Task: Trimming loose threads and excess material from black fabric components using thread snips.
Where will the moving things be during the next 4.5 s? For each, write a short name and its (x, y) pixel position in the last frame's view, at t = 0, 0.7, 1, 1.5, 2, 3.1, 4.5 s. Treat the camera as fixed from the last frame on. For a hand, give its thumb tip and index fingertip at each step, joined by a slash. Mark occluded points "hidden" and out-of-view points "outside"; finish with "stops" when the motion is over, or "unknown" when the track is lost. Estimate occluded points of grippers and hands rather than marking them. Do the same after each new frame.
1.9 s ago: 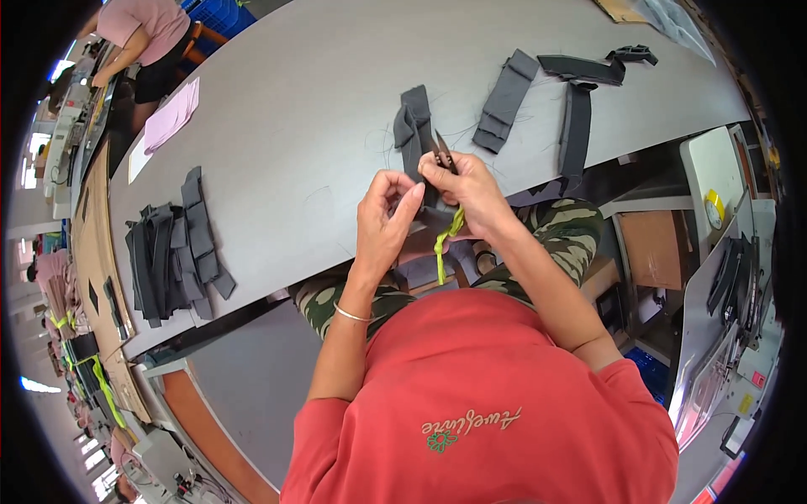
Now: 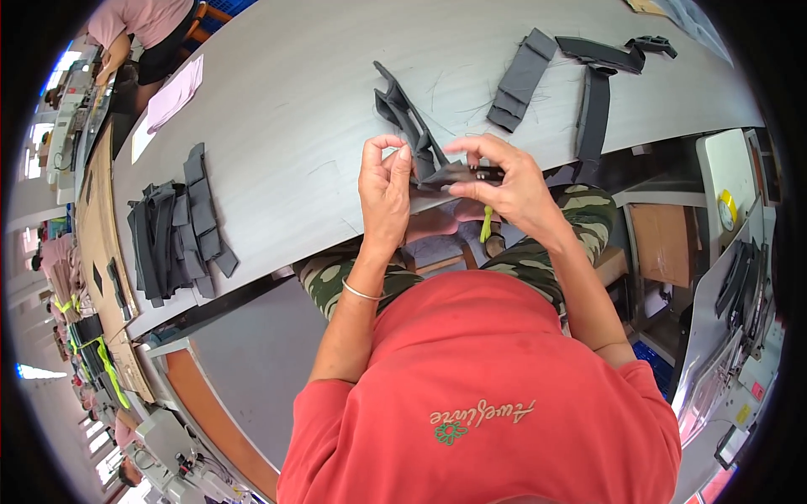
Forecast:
black thread snips with neon yellow cord: (477, 174) (451, 150) (434, 163) (484, 164) (463, 183) (445, 172) (448, 167)
long black fabric strip with loops: (411, 129) (409, 133) (406, 119) (394, 132) (397, 135) (439, 242) (431, 250)
left hand: (404, 148)/(406, 150) (419, 171)/(405, 162) (427, 173)/(416, 160) (406, 164)/(395, 156) (406, 166)/(396, 157) (426, 173)/(428, 165) (428, 176)/(433, 168)
right hand: (457, 182)/(454, 159) (436, 158)/(429, 145) (432, 167)/(423, 154) (468, 175)/(466, 152) (463, 184)/(465, 174) (454, 170)/(449, 160) (464, 165)/(454, 156)

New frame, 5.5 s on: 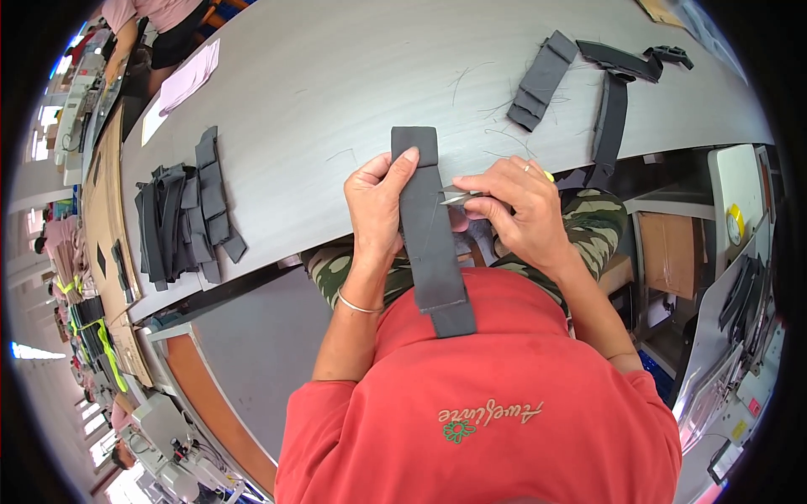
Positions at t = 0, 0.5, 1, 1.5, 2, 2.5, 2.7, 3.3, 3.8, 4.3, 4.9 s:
black thread snips with neon yellow cord: (469, 195) (487, 159) (528, 117) (488, 150) (508, 146) (500, 165) (509, 161) (485, 198) (445, 224) (442, 204) (458, 144)
long black fabric strip with loops: (429, 229) (440, 234) (448, 204) (435, 179) (431, 146) (421, 133) (423, 131) (393, 179) (347, 190) (342, 153) (350, 157)
left hand: (409, 149)/(417, 159) (430, 160)/(437, 167) (423, 180)/(460, 173) (441, 202)/(447, 148) (414, 147)/(392, 122) (402, 181)/(398, 127) (386, 176)/(395, 129) (353, 174)/(374, 166) (353, 192)/(350, 179) (383, 178)/(367, 156) (395, 180)/(375, 154)
right hand: (470, 200)/(463, 183) (464, 162)/(460, 145) (487, 124)/(485, 129) (455, 174)/(445, 140) (460, 173)/(448, 148) (460, 184)/(445, 158) (471, 181)/(458, 153) (473, 210)/(435, 174) (439, 228)/(404, 215) (440, 186)/(417, 177) (442, 155)/(439, 129)

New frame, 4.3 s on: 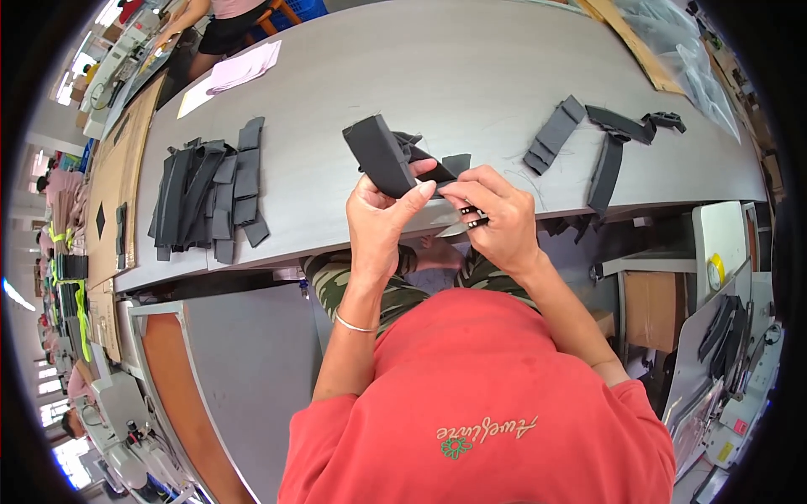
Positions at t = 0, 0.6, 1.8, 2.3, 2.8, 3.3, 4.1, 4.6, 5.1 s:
black thread snips with neon yellow cord: (467, 219) (486, 173) (465, 189) (446, 186) (435, 184) (415, 179) (469, 171) (479, 165) (480, 181)
long black fabric strip with loops: (393, 160) (397, 166) (403, 173) (398, 175) (393, 177) (384, 178) (391, 156) (418, 180) (431, 203)
left hand: (427, 185)/(414, 167) (431, 193)/(417, 169) (439, 206)/(409, 167) (432, 208)/(403, 164) (422, 205)/(394, 160) (419, 205)/(391, 159) (392, 162)/(392, 143) (413, 170)/(407, 161) (439, 189)/(442, 169)
right hand: (466, 205)/(451, 192) (473, 179)/(472, 159) (468, 194)/(466, 183) (452, 192)/(456, 184) (449, 187)/(451, 180) (426, 180)/(433, 176) (467, 173)/(457, 167) (470, 170)/(465, 156) (461, 188)/(467, 190)

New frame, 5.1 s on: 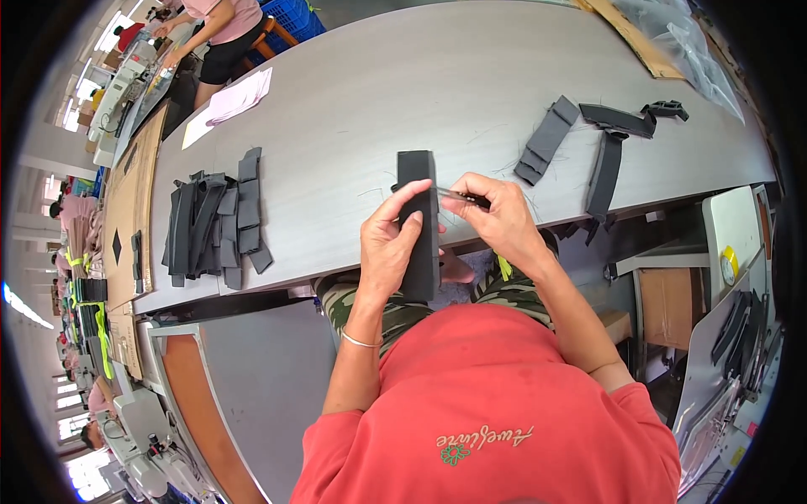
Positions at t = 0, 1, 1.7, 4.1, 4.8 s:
black thread snips with neon yellow cord: (467, 198) (453, 195) (455, 178) (720, 214) (460, 214)
long black fabric strip with loops: (419, 224) (423, 235) (427, 236) (265, 186) (265, 186)
left hand: (425, 210)/(427, 189) (414, 200)/(422, 195) (424, 215)/(419, 179) (145, 232)/(148, 196) (403, 251)/(400, 197)
right hand: (448, 207)/(455, 208) (456, 194)/(457, 190) (453, 183)/(450, 171) (725, 191)/(712, 174) (449, 224)/(439, 201)

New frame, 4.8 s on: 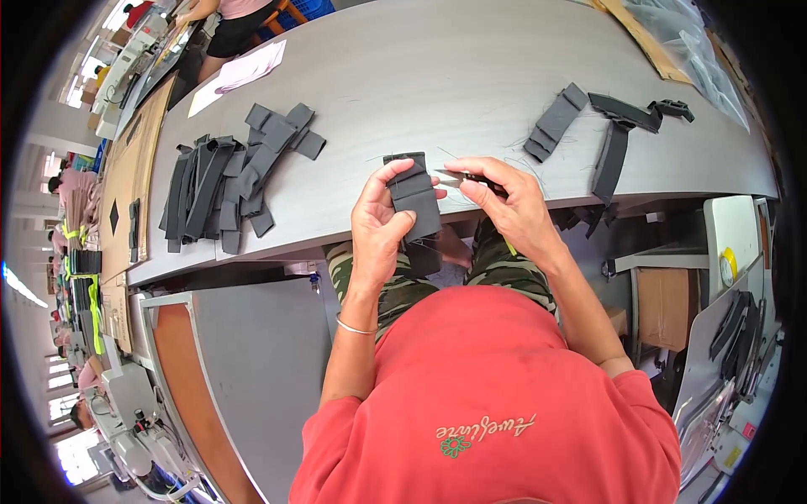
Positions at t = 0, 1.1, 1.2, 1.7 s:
black thread snips with neon yellow cord: (472, 180) (461, 178) (448, 185) (451, 182)
right hand: (461, 189)/(451, 166) (457, 180)/(453, 178) (448, 186)/(442, 180) (445, 183)/(439, 177)

